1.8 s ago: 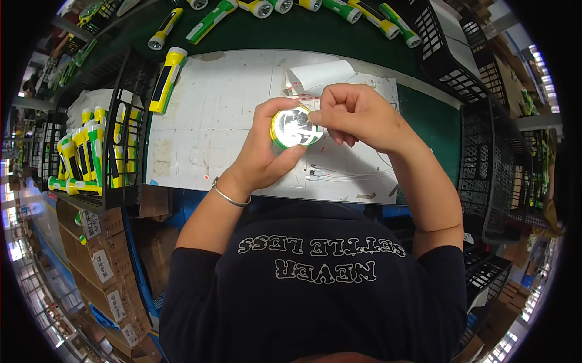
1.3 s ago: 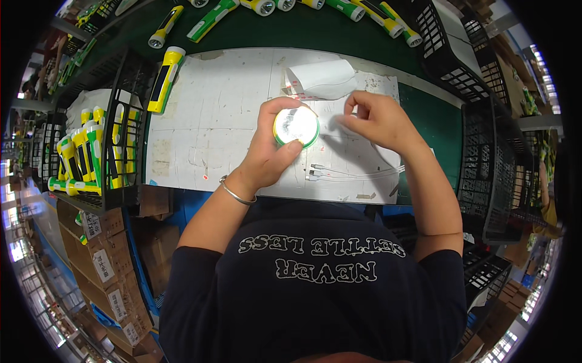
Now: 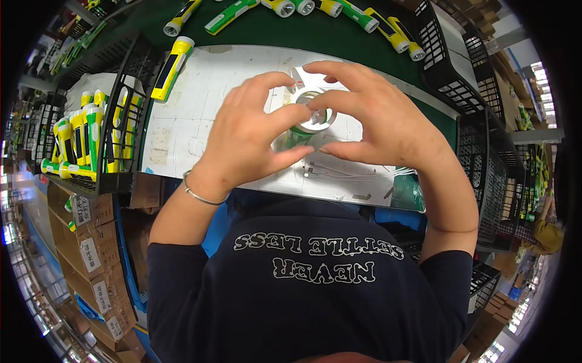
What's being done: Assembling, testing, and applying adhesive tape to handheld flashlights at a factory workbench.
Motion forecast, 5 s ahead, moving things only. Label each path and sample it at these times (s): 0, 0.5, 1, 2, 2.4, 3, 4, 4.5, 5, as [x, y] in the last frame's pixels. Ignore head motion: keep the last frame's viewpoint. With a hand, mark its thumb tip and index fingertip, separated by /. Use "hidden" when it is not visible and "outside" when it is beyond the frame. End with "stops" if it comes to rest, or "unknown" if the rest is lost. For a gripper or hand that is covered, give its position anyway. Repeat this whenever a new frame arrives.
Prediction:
green and yellow flashlight: [302, 127] [307, 120] [312, 116] [330, 136] [342, 124] [340, 118] [338, 110] [333, 113] [347, 121]
white flashlight bezel ring: [314, 111] [324, 104] [331, 103] [314, 78] [347, 77] [339, 70] [338, 62] [332, 64] [360, 108]
thin metal pick: [381, 105] [381, 105] [381, 105] [381, 105] [381, 105] [375, 114] [347, 150] [344, 127] hidden
left hand: [299, 144]/[302, 119] [320, 128]/[323, 106] [325, 124]/[327, 105] [301, 69]/[322, 63] [331, 97]/[346, 113] [331, 91]/[341, 109] [318, 80]/[337, 92] [317, 84]/[326, 86] [338, 138]/[334, 103]
right hand: [333, 139]/[319, 110] [332, 121]/[321, 94] [317, 122]/[355, 99] [320, 179]/[302, 160] [323, 146]/[308, 154] [370, 121]/[367, 121] [349, 161]/[358, 158] [318, 142]/[345, 150] [358, 130]/[358, 93]

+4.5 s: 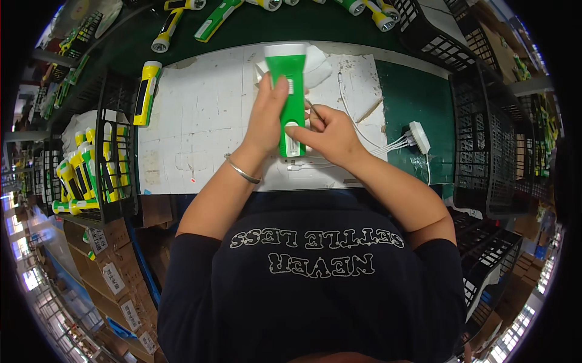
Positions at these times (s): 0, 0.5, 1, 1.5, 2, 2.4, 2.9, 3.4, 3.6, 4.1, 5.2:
green and yellow flashlight: [289, 102] [303, 107] [294, 119] [290, 94] [305, 90] [309, 95] [87, 106] [87, 158] [86, 158] hidden hidden
green and yellow flashlight: hidden hidden hidden hidden hidden hidden hidden [372, 4] [382, 3] [330, 96] [309, 100]
white flashlight bezel ring: [286, 50] [325, 88] [327, 102] [303, 70] [324, 67] [327, 70] [75, 80] hidden hidden hidden hidden
white charging cable: [351, 120] [351, 120] [352, 122] [352, 124] [352, 120] [352, 122] [358, 134] stops
thin metal pick: [315, 112] hidden hidden hidden hidden hidden hidden hidden hidden hidden [327, 113]
left hand: [272, 75]/[287, 73] [308, 124]/[299, 90] [278, 152]/[279, 121] [296, 129]/[278, 96] [304, 122]/[288, 86] [305, 123]/[294, 90] [112, 110]/[95, 113] [94, 153]/[82, 153] [127, 105]/[114, 92] [320, 66]/[351, 88] [307, 71]/[320, 80]
right hand: [291, 133]/[322, 135] [326, 112]/[320, 72] [332, 128]/[318, 83] [334, 93]/[337, 96] [326, 110]/[325, 113] [325, 107]/[324, 113] [364, 79]/[363, 73] [371, 31]/[386, 17] [385, 19]/[395, 3] [365, 76]/[351, 51] [332, 119]/[337, 117]

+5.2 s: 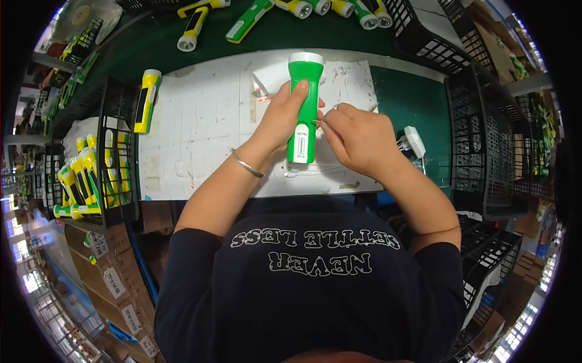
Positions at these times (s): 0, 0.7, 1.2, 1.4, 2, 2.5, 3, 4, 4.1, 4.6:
green and yellow flashlight: [304, 109] [295, 103] [321, 123] [327, 131] [321, 153] [320, 136] [314, 122] [307, 123] [300, 121] [311, 123]
thin metal pick: [321, 121] [311, 126] hidden hidden hidden hidden [330, 126] [324, 95] [331, 91] hidden
left hand: [302, 80]/[314, 88] [296, 77]/[303, 83] [318, 95]/[331, 111] [323, 90]/[337, 100] [339, 99]/[338, 100] [319, 110]/[325, 113] [308, 91]/[322, 96] [299, 86]/[321, 98] [296, 89]/[314, 101] [292, 149]/[303, 114]
right hand: [326, 127]/[331, 125] [314, 133]/[321, 133] [312, 149]/[308, 147] [317, 169]/[308, 166] [300, 186]/[301, 198] [316, 161]/[309, 178] [328, 148]/[336, 145] [302, 118]/[333, 119] [306, 104]/[336, 114] [338, 137]/[327, 92]

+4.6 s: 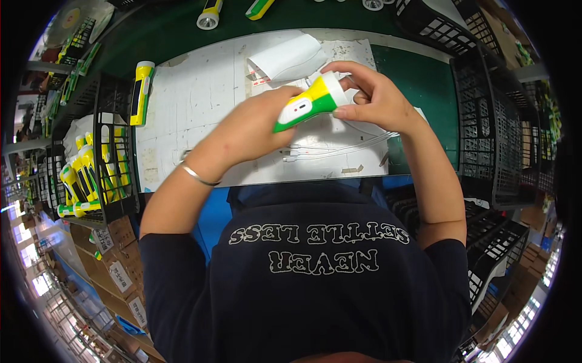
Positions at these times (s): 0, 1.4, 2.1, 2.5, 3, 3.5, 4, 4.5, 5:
green and yellow flashlight: [309, 103] [301, 80] [193, 65] [70, 157] hidden hidden hidden hidden hidden
green and yellow flashlight: outside outside outside outside outside [297, 73] [296, 85] [280, 85] [287, 96]
white charging cable: hidden [345, 104] [349, 123] [345, 111] stops
thin metal pick: hidden [331, 88] [331, 108] hidden hidden hidden [330, 99] [342, 83] [354, 68]
left hand: [290, 131]/[301, 94] [301, 114]/[283, 73] [222, 83]/[197, 65] [82, 164]/[70, 165] [103, 122]/[78, 117] [298, 53]/[313, 61] [294, 59]/[310, 69] [267, 50]/[293, 57] [301, 74]/[302, 76]
right hand: [338, 118]/[325, 70] [323, 93]/[323, 98] [327, 118]/[329, 115] [340, 10]/outside outside [355, 34]/[348, 50] [332, 105]/[335, 103] [312, 181]/[321, 177] [331, 75]/[354, 86]

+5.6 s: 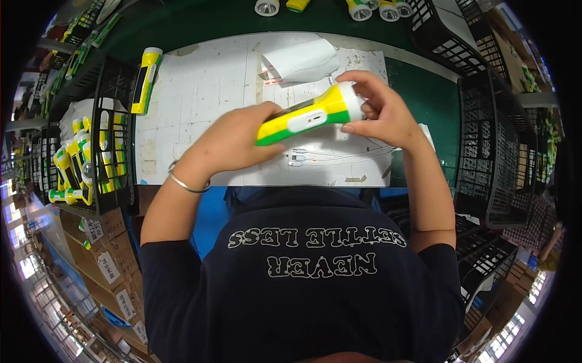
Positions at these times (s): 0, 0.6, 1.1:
green and yellow flashlight: [309, 115] [299, 92] [314, 87]
thin metal pick: [357, 89] [345, 95] [340, 96]
left hand: [280, 149]/[280, 120] [304, 122]/[289, 91] [306, 116]/[296, 81]
right hand: [344, 133]/[340, 83] [332, 101]/[330, 101] [330, 103]/[331, 111]

